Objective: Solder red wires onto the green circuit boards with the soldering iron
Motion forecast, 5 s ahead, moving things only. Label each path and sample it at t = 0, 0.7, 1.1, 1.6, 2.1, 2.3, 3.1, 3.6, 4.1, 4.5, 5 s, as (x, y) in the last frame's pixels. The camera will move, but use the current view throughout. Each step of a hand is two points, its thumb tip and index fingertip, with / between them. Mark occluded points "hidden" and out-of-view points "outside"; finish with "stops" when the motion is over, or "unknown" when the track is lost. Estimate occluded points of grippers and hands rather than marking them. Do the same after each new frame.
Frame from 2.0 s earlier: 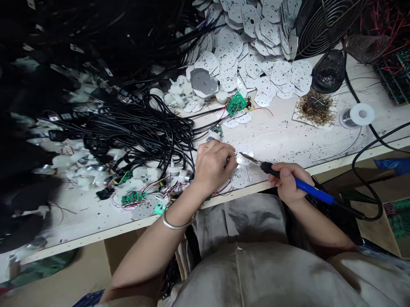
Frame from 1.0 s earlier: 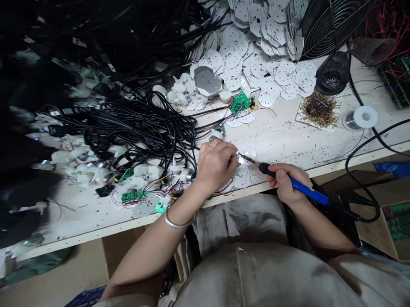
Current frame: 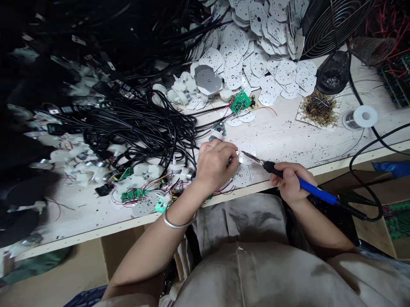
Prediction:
blue soldering iron: (293, 179) (293, 174) (295, 176) (298, 170) (306, 167) (308, 167) (276, 91) (271, 98) (289, 91) (272, 165) (286, 162)
white round LED board: (247, 159) (247, 159) (247, 159) (247, 159) (247, 159) (247, 159) (237, 180) (240, 178) stops
green circuit board with red wires: (240, 102) (240, 102) (240, 102) (240, 102) (240, 102) (240, 102) (240, 102) (238, 106) (252, 115) stops
green circuit board with red wires: hidden hidden hidden hidden hidden hidden hidden hidden (228, 159) (222, 163) (213, 168)
left hand: (235, 155)/(235, 160) (234, 156)/(235, 160) (234, 155)/(235, 160) (232, 158)/(234, 161) (233, 162)/(234, 160) (231, 141)/(229, 143) (218, 152)/(220, 152) (223, 118)/(226, 124) (244, 160)/(238, 156) (239, 179)/(241, 179) (238, 151)/(239, 155)
right hand: (284, 168)/(275, 167) (282, 163)/(272, 165) (285, 164)/(275, 165) (292, 168)/(291, 159) (297, 166)/(301, 158) (297, 166)/(301, 158) (273, 98)/(263, 85) (269, 103)/(260, 87) (281, 93)/(275, 80) (263, 168)/(254, 165) (274, 165)/(271, 156)

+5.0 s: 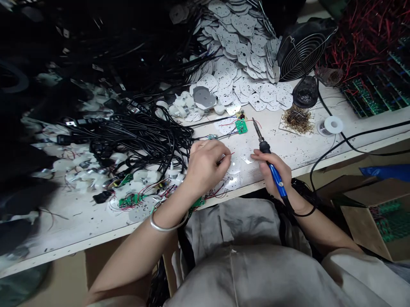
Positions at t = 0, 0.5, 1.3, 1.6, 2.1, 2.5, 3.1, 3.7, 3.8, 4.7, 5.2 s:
blue soldering iron: (270, 163) (277, 164) (288, 172) (289, 171) (279, 164) (259, 168) (259, 168) (258, 167) (271, 166) (333, 144) (303, 166)
green circuit board with red wires: (208, 169) (201, 174) stops
left hand: (230, 155)/(231, 159) (239, 158)/(239, 163) (235, 160)/(237, 165) (235, 159)/(237, 165) (235, 159)/(237, 164) (236, 161)/(237, 161) (238, 166)/(240, 162) (238, 156)/(238, 155) (237, 157)/(238, 157) (236, 162)/(238, 166) (235, 163)/(236, 167)
right hand: (261, 166)/(257, 158) (272, 173)/(267, 155) (279, 163)/(269, 164) (281, 162)/(270, 164) (272, 164)/(268, 154) (252, 168)/(247, 157) (252, 169)/(247, 158) (253, 171)/(247, 158) (264, 169)/(263, 155) (329, 130)/(323, 131) (296, 155)/(286, 158)

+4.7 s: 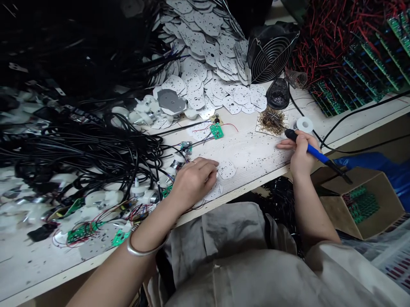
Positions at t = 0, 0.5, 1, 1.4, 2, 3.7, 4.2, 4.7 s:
blue soldering iron: (305, 146) (278, 171) (265, 173) (268, 174) (272, 176) (252, 183) stops
right hand: (300, 133)/(295, 133) (270, 161)/(262, 164) (254, 165)/(249, 170) (257, 166)/(251, 169) (262, 167)/(255, 167) (241, 183)/(243, 171) stops

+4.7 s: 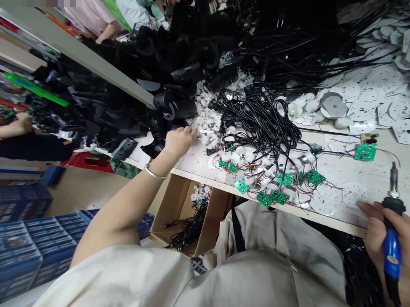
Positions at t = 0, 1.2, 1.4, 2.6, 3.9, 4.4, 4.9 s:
blue soldering iron: (392, 227) (394, 216) (393, 214) outside outside outside outside
left hand: (190, 135)/(193, 136) (347, 182)/(344, 184) (341, 179)/(339, 181) (337, 180)/(338, 184) (353, 186)/(349, 188) (346, 185)/(343, 186) (346, 184)/(342, 187)
right hand: (365, 219)/(382, 207) (370, 209)/(392, 198) (372, 208)/(388, 194) outside/(403, 220) outside outside outside/(408, 221)

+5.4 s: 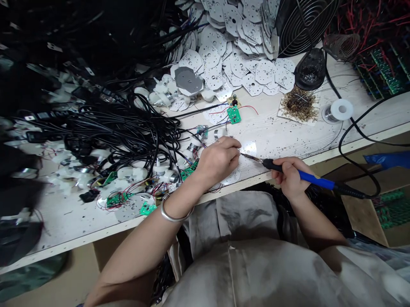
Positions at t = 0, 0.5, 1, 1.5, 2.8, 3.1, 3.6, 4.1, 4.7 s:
blue soldering iron: (294, 172) (294, 174) (303, 173) (298, 163) (257, 97) (261, 100) (271, 128) (264, 160) (277, 163)
left hand: (236, 154)/(238, 158) (236, 154)/(238, 158) (236, 154)/(238, 157) (230, 146)/(229, 152) (199, 137)/(202, 128) (223, 138)/(224, 127) (243, 174)/(236, 162) (235, 176)/(232, 178) (235, 161)/(231, 166)
right hand: (284, 161)/(273, 163) (284, 163)/(273, 164) (298, 162)/(287, 160) (292, 161)/(293, 152) (254, 100)/(245, 89) (255, 105)/(247, 92) (265, 130)/(256, 121) (256, 160)/(250, 153) (269, 165)/(265, 154)

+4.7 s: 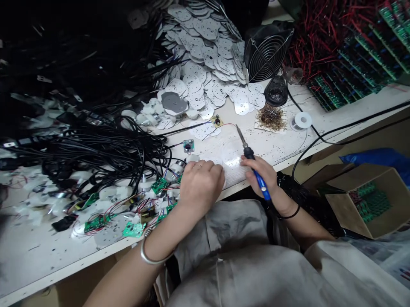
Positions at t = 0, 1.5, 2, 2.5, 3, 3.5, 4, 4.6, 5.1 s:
blue soldering iron: (255, 168) (279, 173) (271, 175) (270, 175) (273, 175) (265, 170) (246, 175) stops
left hand: (220, 170)/(217, 175) (221, 163)/(225, 167) (220, 164)/(223, 169) (221, 163)/(224, 168) (221, 163)/(224, 168) (226, 171)/(228, 166) (224, 179)/(225, 183) (223, 164)/(223, 167) (221, 162)/(225, 166)
right hand: (249, 171)/(245, 161) (269, 161)/(261, 166) (261, 165)/(253, 168) (260, 166)/(251, 168) (263, 166)/(254, 168) (258, 170)/(253, 162) (239, 176)/(234, 167) (240, 174)/(233, 164) (241, 172)/(237, 161)

